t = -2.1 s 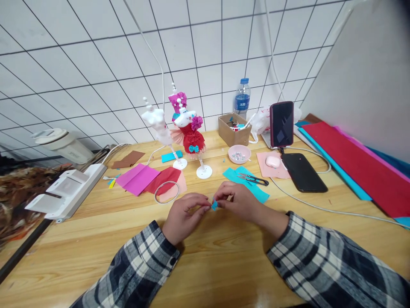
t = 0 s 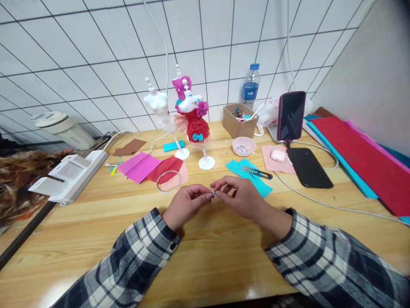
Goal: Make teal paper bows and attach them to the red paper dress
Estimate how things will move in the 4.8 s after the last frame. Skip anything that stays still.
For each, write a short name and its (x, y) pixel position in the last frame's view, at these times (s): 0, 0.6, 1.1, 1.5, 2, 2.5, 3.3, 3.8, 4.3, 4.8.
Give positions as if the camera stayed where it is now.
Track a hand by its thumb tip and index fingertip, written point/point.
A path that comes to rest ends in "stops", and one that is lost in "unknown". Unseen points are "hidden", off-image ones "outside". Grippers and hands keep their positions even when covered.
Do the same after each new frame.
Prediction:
small folded teal paper piece: (213, 194) (210, 195) (209, 196) (210, 197) (208, 196) (205, 193) (206, 185) (210, 188) stops
black thread snips: (258, 172) (258, 172) (258, 172) (258, 172) (250, 170) (249, 168) (215, 186) (215, 190) stops
left hand: (214, 196)/(213, 198) (213, 195)/(212, 194) (209, 196)/(210, 197) (208, 197)/(213, 189) (205, 195)/(208, 197) (203, 194)/(204, 196) (206, 188)/(206, 189) (209, 190)/(209, 191) stops
right hand: (218, 194)/(216, 193) (217, 192)/(215, 191) (214, 194)/(214, 193) (217, 192)/(215, 194) (253, 164)/(254, 166) (257, 168)/(256, 170) (216, 189)/(216, 196) (215, 194)/(216, 199) stops

